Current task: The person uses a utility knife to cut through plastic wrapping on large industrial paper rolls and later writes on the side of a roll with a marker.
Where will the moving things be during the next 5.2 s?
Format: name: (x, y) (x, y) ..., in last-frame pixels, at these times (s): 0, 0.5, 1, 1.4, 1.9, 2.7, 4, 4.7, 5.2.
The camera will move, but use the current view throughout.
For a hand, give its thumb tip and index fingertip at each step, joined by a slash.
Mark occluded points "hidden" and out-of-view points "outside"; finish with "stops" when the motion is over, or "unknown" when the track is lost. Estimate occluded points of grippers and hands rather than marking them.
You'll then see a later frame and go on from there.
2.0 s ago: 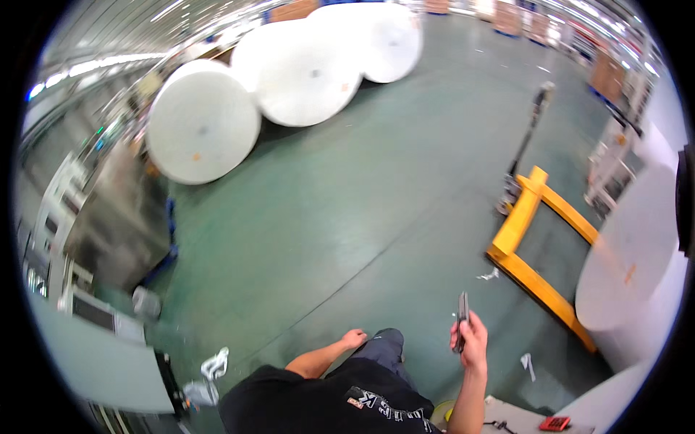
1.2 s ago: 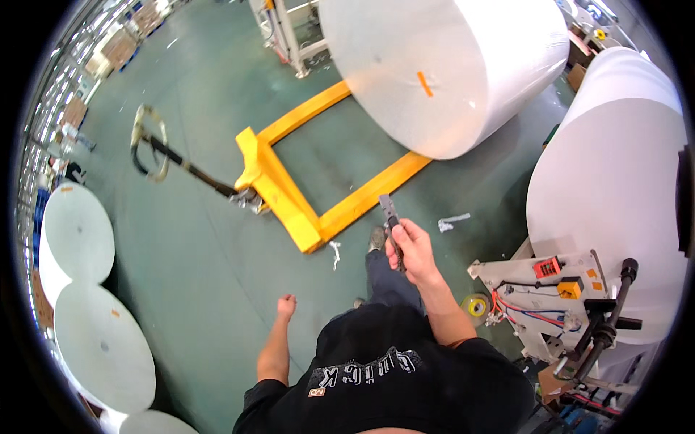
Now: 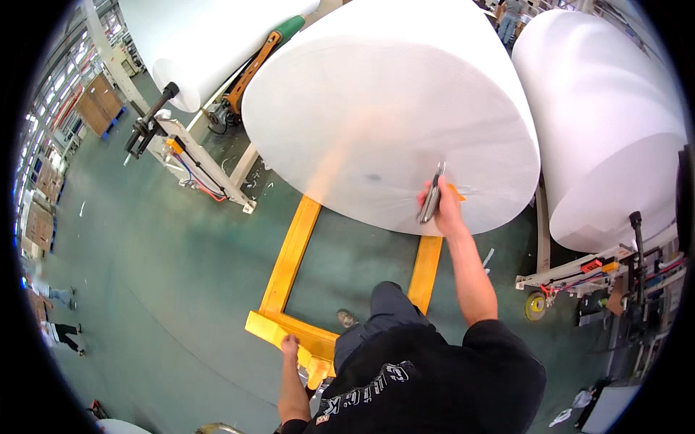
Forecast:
utility knife: (432, 195) (398, 78) (423, 64) (313, 90) (278, 170) (327, 308) (381, 58) (423, 201) (431, 242)
left hand: (292, 333)/(296, 337) (254, 294)/(257, 296) (230, 310)/(232, 312) (193, 312)/(195, 316) (194, 342)/(195, 347) (206, 289)/(208, 295) (310, 243)/(308, 248) (327, 283)/(325, 280) (322, 274)/(313, 264)
right hand: (443, 177)/(427, 185) (409, 58)/(401, 66) (434, 49)/(422, 51) (315, 76)/(315, 81) (274, 171)/(281, 170) (321, 292)/(321, 301) (372, 59)/(380, 54) (519, 186)/(523, 192) (431, 238)/(428, 241)

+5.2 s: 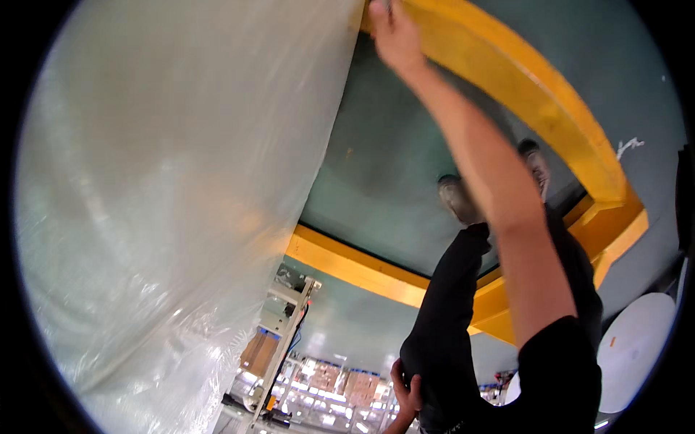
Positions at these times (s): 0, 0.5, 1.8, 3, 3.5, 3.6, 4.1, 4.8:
utility knife: (386, 7) (395, 280) hidden hidden hidden hidden hidden hidden
round clear plastic end cover: (174, 195) (174, 195) outside (378, 408) outside outside outside outside
left hand: (419, 374)/(399, 361) (437, 358)/(425, 346) unknown
right hand: (371, 7)/(379, 16) (383, 276)/(392, 287) unknown

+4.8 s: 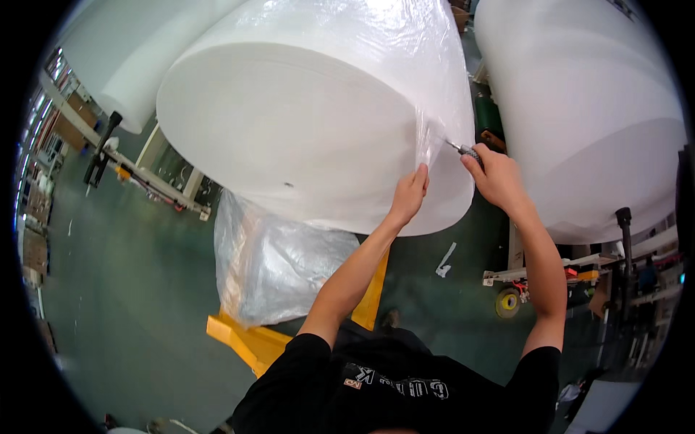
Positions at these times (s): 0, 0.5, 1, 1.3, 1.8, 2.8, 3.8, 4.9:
utility knife: (467, 152) (482, 109) (471, 123) (469, 131) (472, 121) (495, 244) (460, 291) (472, 130)
round clear plastic end cover: (285, 264) (294, 275) (287, 281) (295, 273) (305, 269) (293, 273) (279, 255) (279, 255)
clear plastic roll wrapping: (358, 27) (358, 27) (358, 27) (358, 27) (358, 27) (358, 27) (358, 27) (350, 6)
left hand: (420, 164)/(422, 187) (474, 131)/(468, 158) (460, 160)/(452, 181) (457, 169)/(453, 194) (473, 165)/(476, 190) (355, 294)/(352, 292) (327, 304)/(320, 301) (343, 52)/(341, 54)
right hand: (464, 159)/(475, 159) (489, 116)/(494, 120) (477, 128)/(489, 118) (474, 137)/(486, 132) (479, 126)/(488, 126) (500, 252)/(509, 248) (462, 294)/(458, 281) (495, 137)/(467, 122)

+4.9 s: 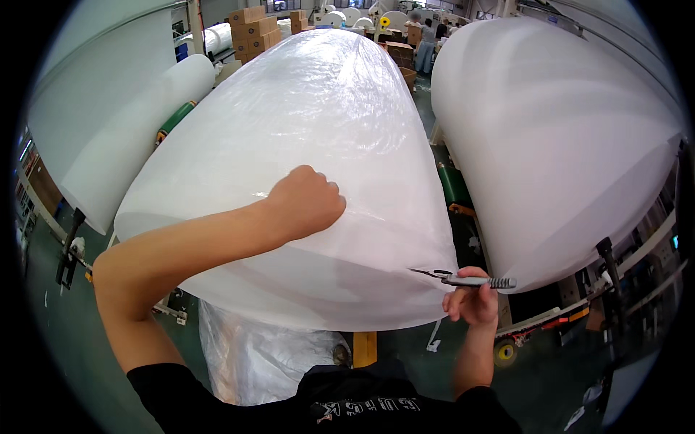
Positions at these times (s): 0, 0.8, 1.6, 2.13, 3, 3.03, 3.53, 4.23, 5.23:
utility knife: (467, 281) (428, 183) (437, 202) (467, 189) (451, 205) (446, 203) (414, 171) (449, 192) (459, 207)
clear plastic roll wrapping: (315, 125) (289, 101) (327, 102) (343, 92) (330, 85) (329, 85) (354, 83) (402, 40) (388, 123)
left hand: (317, 206)/(315, 209) (341, 163)/(319, 162) (297, 116)/(298, 108) (352, 155)/(369, 134) (345, 144)/(350, 139) (345, 143)/(349, 138) (347, 139)/(343, 132) (275, 42)/(261, 44) (280, 257)/(283, 244)
right hand: (491, 286)/(460, 270) (432, 160)/(427, 163) (423, 209)/(439, 194) (457, 190)/(461, 194) (437, 205)/(443, 208) (430, 203)/(438, 206) (408, 169)/(412, 170) (444, 193)/(448, 195) (446, 214)/(455, 201)

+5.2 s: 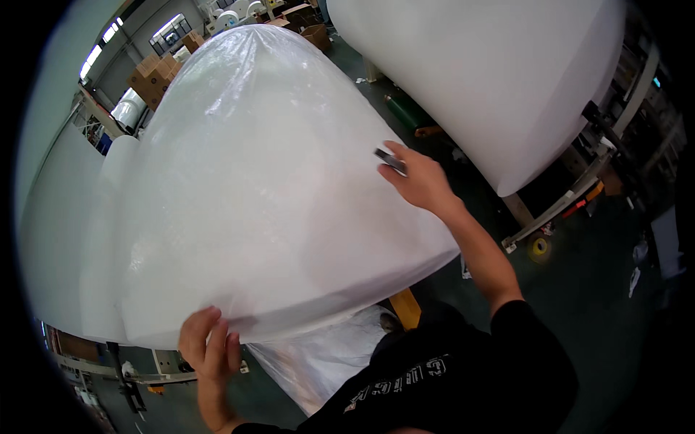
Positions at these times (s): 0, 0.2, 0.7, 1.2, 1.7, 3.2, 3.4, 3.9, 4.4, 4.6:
utility knife: (393, 163) (366, 236) (435, 353) outside outside outside outside (122, 395) (116, 366) (115, 357)
clear plastic roll wrapping: (255, 130) (215, 92) stops
left hand: (233, 331)/(226, 322) (296, 359)/(296, 354) (426, 406)/(430, 409) (376, 413)/(378, 411) outside outside outside (176, 431)/(178, 431) (130, 388)/(133, 389) (124, 377)/(127, 378)
right hand: (382, 179)/(385, 157) (359, 243)/(351, 219) (433, 364)/(418, 358) outside outside outside outside (120, 394)/(122, 396) (154, 375)/(155, 377) (147, 368)/(148, 371)

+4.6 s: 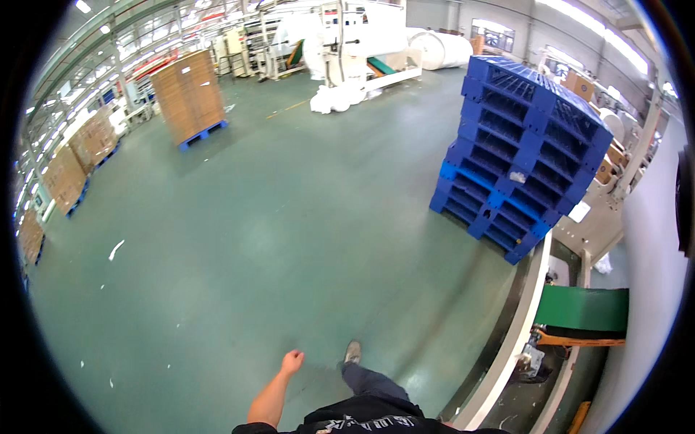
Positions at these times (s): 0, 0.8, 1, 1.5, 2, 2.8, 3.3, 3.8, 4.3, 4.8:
utility knife: (396, 361) (393, 244) (392, 243) (406, 141) (416, 148) (463, 113) (482, 125) (521, 135) (533, 143) (570, 165)
left hand: (300, 356)/(300, 359) (308, 239)/(307, 242) (312, 187)/(312, 190) (345, 158)/(345, 159) (370, 119)/(370, 120) (419, 115)/(418, 116) (465, 99)/(464, 99) (491, 115)/(490, 115) (533, 128)/(532, 128) (559, 147)/(558, 147)
right hand: (434, 417)/(434, 425) (390, 239)/(391, 249) (391, 239)/(391, 247) (404, 137)/(405, 144) (416, 146)/(413, 148) (463, 110)/(462, 114) (484, 124)/(480, 125) (523, 134)/(520, 136) (536, 144)/(532, 143) (571, 165)/(567, 164)

